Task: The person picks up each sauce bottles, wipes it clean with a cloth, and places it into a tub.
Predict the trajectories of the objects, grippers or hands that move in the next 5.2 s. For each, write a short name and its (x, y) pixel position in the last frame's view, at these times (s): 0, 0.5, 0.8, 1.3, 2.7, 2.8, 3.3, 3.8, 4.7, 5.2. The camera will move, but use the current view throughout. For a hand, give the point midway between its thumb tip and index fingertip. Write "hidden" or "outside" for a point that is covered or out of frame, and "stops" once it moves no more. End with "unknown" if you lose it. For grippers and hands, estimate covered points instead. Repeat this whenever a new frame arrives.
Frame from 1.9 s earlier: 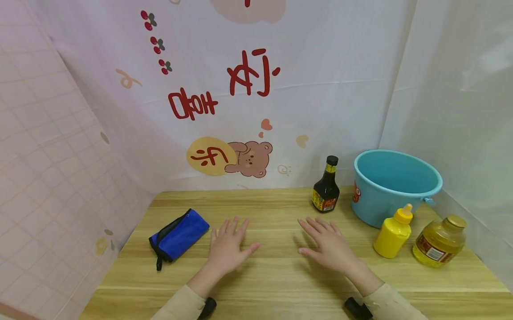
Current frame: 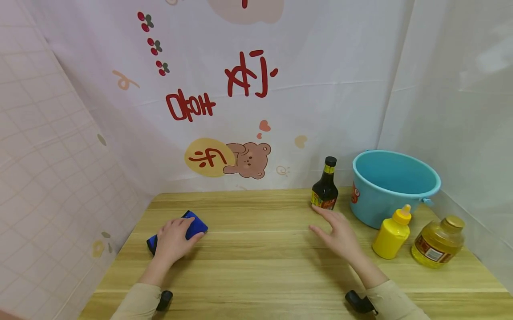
blue cloth with black trim: (177, 236) (178, 236) (177, 236) (178, 236) (182, 236) (183, 236) (191, 235) (200, 235) (214, 236) (224, 235)
left hand: (197, 227) (192, 232) (191, 234) (191, 234) (188, 231) (189, 230) (197, 230) (206, 230) (219, 232) (229, 232)
right hand: (313, 218) (320, 213) (323, 211) (327, 205) (336, 186) (338, 184) (336, 173) (333, 164) (329, 163) (319, 169)

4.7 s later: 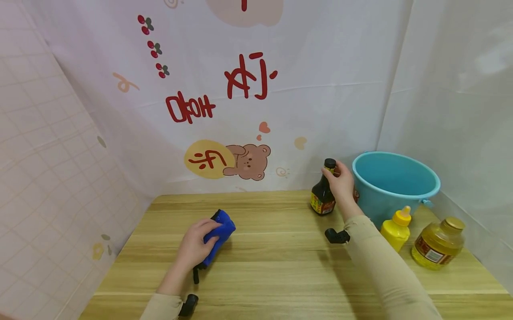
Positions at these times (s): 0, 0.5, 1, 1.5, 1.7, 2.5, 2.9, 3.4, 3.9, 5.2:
blue cloth with black trim: (214, 238) (224, 237) (237, 231) (246, 226) (246, 225) (258, 210) (267, 215) (263, 226) (261, 237) (269, 217)
dark soy sauce bottle: (324, 191) (316, 196) (297, 211) (282, 220) (281, 220) (282, 221) stops
left hand: (219, 233) (229, 234) (242, 227) (250, 219) (251, 217) (262, 199) (269, 203) (266, 216) (263, 227) (271, 202)
right hand: (329, 165) (319, 170) (296, 187) (279, 197) (277, 197) (282, 193) stops

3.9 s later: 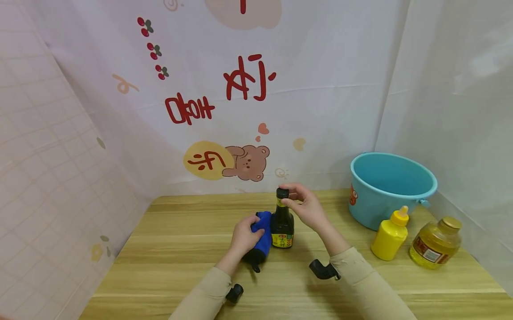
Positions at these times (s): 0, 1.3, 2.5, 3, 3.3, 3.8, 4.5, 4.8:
blue cloth with black trim: (260, 237) (268, 217) (260, 235) (256, 235) (255, 230) (253, 224) (262, 209) (266, 212)
left hand: (263, 228) (270, 202) (264, 224) (260, 223) (257, 218) (255, 211) (263, 195) (267, 197)

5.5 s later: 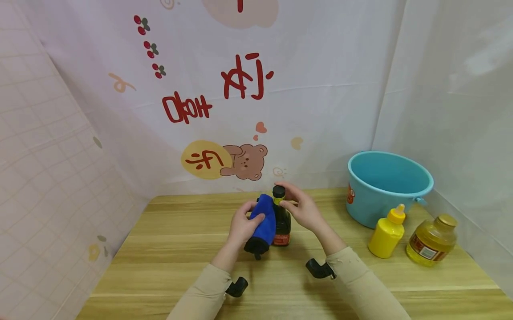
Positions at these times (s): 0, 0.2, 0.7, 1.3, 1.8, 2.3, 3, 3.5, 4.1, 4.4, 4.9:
blue cloth with black trim: (262, 224) (258, 230) (256, 238) (251, 207) (264, 209) (263, 218) (259, 228) (257, 236) (251, 237) (246, 231) (244, 227)
left hand: (264, 211) (261, 219) (261, 227) (251, 194) (264, 195) (265, 205) (261, 217) (260, 224) (255, 225) (249, 219) (247, 215)

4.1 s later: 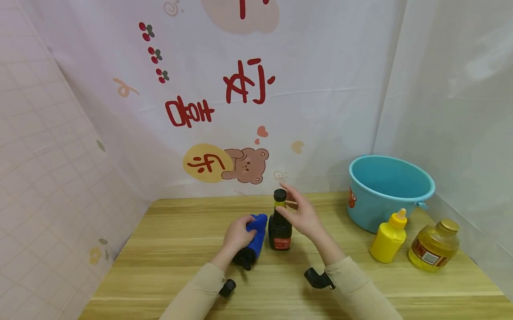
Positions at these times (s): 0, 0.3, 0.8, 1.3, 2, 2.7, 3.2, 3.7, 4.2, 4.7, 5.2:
blue cloth with black trim: (252, 240) (247, 235) (245, 230) (246, 226) (256, 214) (259, 227) (256, 236) (254, 241) (251, 241) (253, 210) (263, 217)
left hand: (257, 228) (250, 222) (248, 218) (248, 212) (258, 200) (263, 214) (259, 225) (259, 230) (256, 228) (255, 196) (264, 203)

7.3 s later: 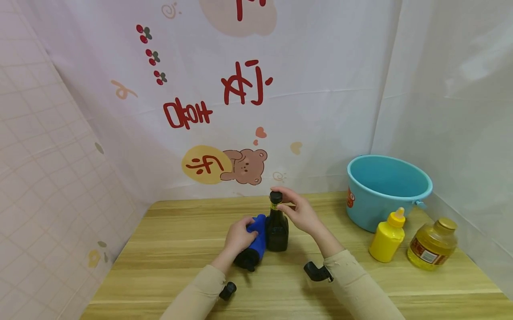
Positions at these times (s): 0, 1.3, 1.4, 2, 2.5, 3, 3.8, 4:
blue cloth with black trim: (252, 241) (242, 228) (242, 227) (248, 220) (254, 212) (260, 219) (255, 233) (255, 234)
left hand: (257, 229) (244, 214) (244, 213) (249, 207) (255, 198) (263, 206) (257, 222) (257, 223)

